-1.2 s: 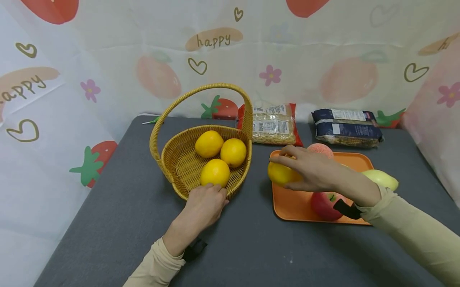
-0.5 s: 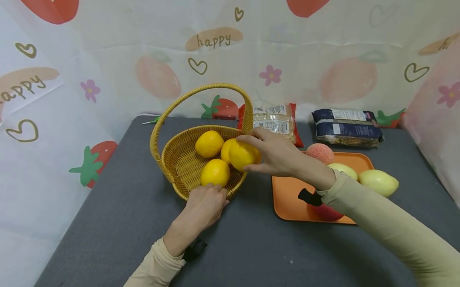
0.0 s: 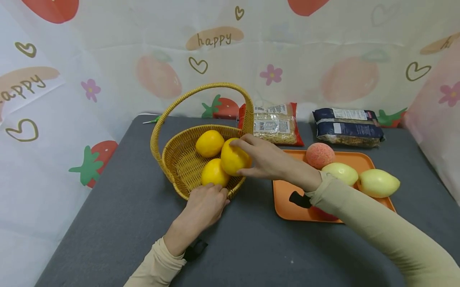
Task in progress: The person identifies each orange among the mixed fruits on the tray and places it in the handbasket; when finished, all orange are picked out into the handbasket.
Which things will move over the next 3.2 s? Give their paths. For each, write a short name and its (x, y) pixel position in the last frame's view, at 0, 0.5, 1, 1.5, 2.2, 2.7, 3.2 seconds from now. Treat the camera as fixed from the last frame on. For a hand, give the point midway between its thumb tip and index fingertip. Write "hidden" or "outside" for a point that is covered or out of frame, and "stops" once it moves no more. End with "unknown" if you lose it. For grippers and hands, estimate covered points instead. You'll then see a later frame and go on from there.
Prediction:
orange: (235, 157) (231, 166) (225, 173) (225, 174) (225, 173) (225, 173) hidden
orange: (215, 174) (206, 176) (198, 174) stops
right hand: (231, 158) (230, 164) (225, 169) stops

